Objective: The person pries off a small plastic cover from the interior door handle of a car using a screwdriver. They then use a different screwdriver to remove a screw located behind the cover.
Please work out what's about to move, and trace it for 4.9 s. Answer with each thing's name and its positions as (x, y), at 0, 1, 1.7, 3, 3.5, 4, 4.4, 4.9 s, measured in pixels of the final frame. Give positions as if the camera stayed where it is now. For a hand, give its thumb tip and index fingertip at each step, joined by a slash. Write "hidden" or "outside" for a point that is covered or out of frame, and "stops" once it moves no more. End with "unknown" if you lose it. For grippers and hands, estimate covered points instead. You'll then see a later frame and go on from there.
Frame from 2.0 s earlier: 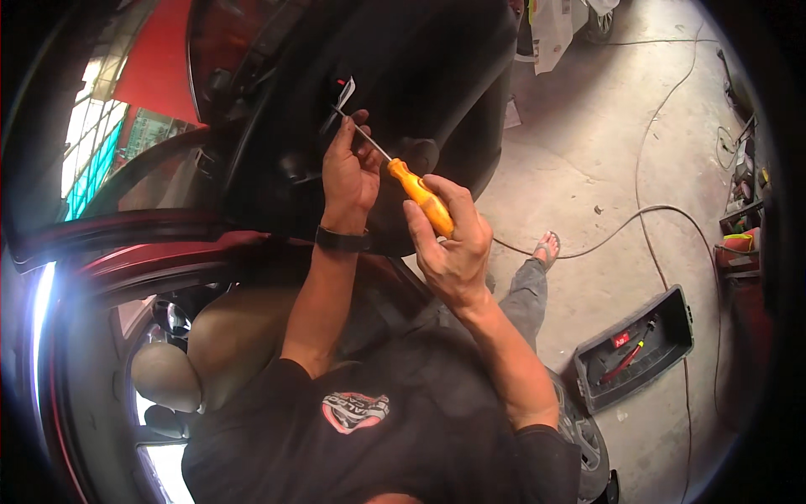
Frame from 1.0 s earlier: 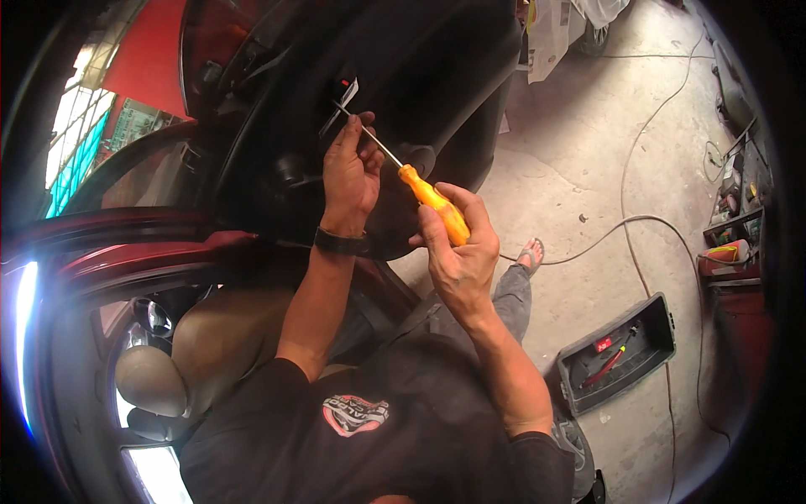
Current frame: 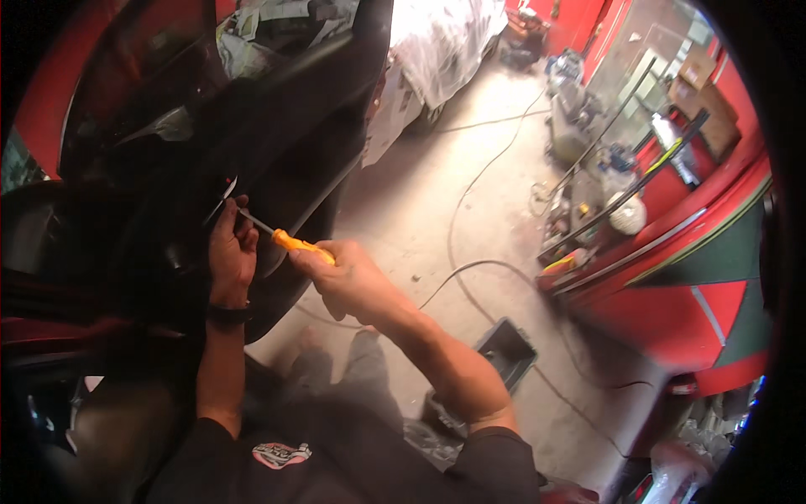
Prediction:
long screwdriver with yellow-orange handle: (280, 237) (295, 232) (293, 228) (288, 236) (289, 234) (289, 241) (301, 239) (311, 257)
left hand: (229, 202)/(240, 199) (248, 202)/(263, 202) (253, 195)/(268, 199) (251, 197)/(269, 203) (254, 197)/(269, 201) (258, 200)/(267, 207) (253, 201)/(269, 200) (262, 203)/(278, 206)
right hand: (294, 248)/(306, 275) (303, 264)/(324, 236) (316, 246)/(318, 234) (315, 260)/(321, 230) (316, 260)/(325, 229) (326, 268)/(322, 227) (350, 267)/(347, 262) (334, 296)/(345, 263)

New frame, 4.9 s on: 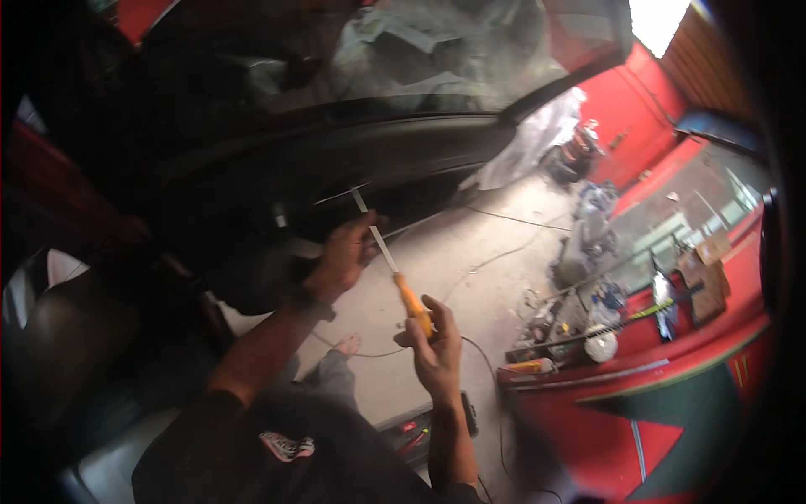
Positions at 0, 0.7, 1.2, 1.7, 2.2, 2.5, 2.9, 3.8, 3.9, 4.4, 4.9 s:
long screwdriver with yellow-orange handle: (399, 280) (384, 309) (368, 322) (365, 326) (374, 330) (366, 260) (357, 211) (421, 284) (414, 317) (373, 381) (378, 376)
left hand: (368, 211)/(378, 221) (324, 216)/(331, 192) (308, 201)/(308, 190) (302, 195)/(309, 185) (303, 197)/(308, 192) (311, 205)/(312, 197) (319, 205)/(319, 200) (311, 199)/(314, 191) (317, 203)/(323, 194) (319, 243)/(317, 230) (331, 238)/(328, 237)
right hand: (409, 320)/(422, 296) (372, 336)/(369, 330) (364, 349)/(359, 341) (362, 352)/(355, 343) (364, 349)/(357, 344) (336, 266)/(331, 265) (329, 210)/(334, 195) (401, 277)/(397, 275) (396, 311)/(393, 310) (358, 382)/(357, 383) (364, 377)/(362, 378)

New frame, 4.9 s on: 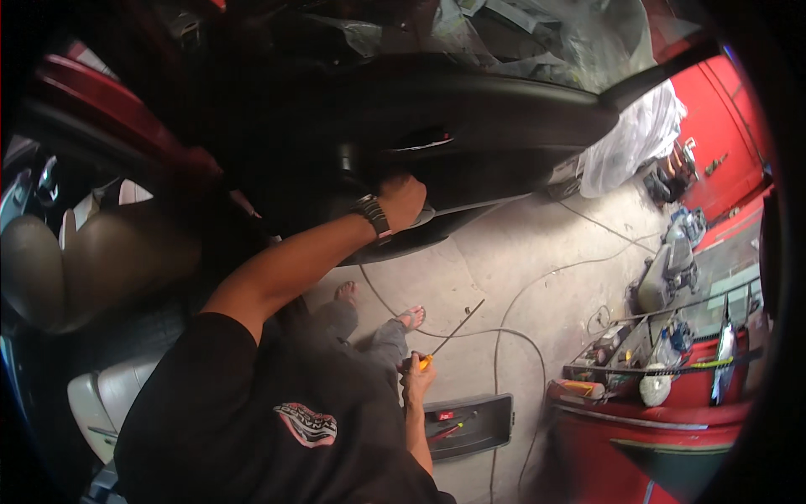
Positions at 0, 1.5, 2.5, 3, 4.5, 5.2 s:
long screwdriver with yellow-orange handle: (429, 358) (429, 345) (425, 363) (423, 359) (422, 361) (382, 349)
left hand: (412, 201)/(410, 201) (195, 380)/(196, 377) (378, 276)/(379, 253) (443, 214)/(425, 153) (328, 190)/(338, 186) (240, 319)/(241, 320)
right hand: (415, 355)/(413, 356) (412, 346)/(415, 348) (410, 364)/(410, 367) (406, 358)/(406, 362) (406, 364)/(408, 367) (375, 352)/(381, 350)

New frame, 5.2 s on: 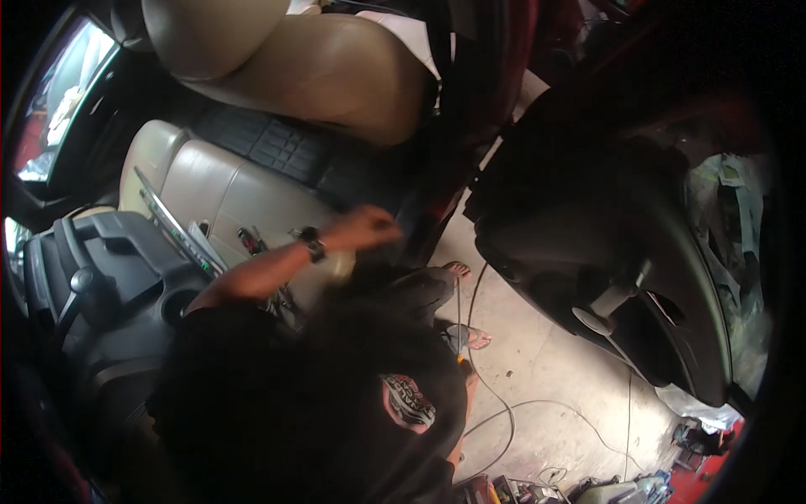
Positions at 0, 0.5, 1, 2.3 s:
long screwdriver with yellow-orange handle: (460, 357) (424, 280) (408, 281) (376, 263)
small thin dark screwdriver: hidden (262, 253) (256, 248) (396, 228)
left hand: (394, 235)/(391, 233) (269, 257)/(262, 250) (259, 246)/(251, 246) (383, 231)/(394, 221)
right hand: (454, 354)/(458, 357) (431, 292)/(434, 283) (413, 295)/(417, 283) (397, 243)/(390, 233)

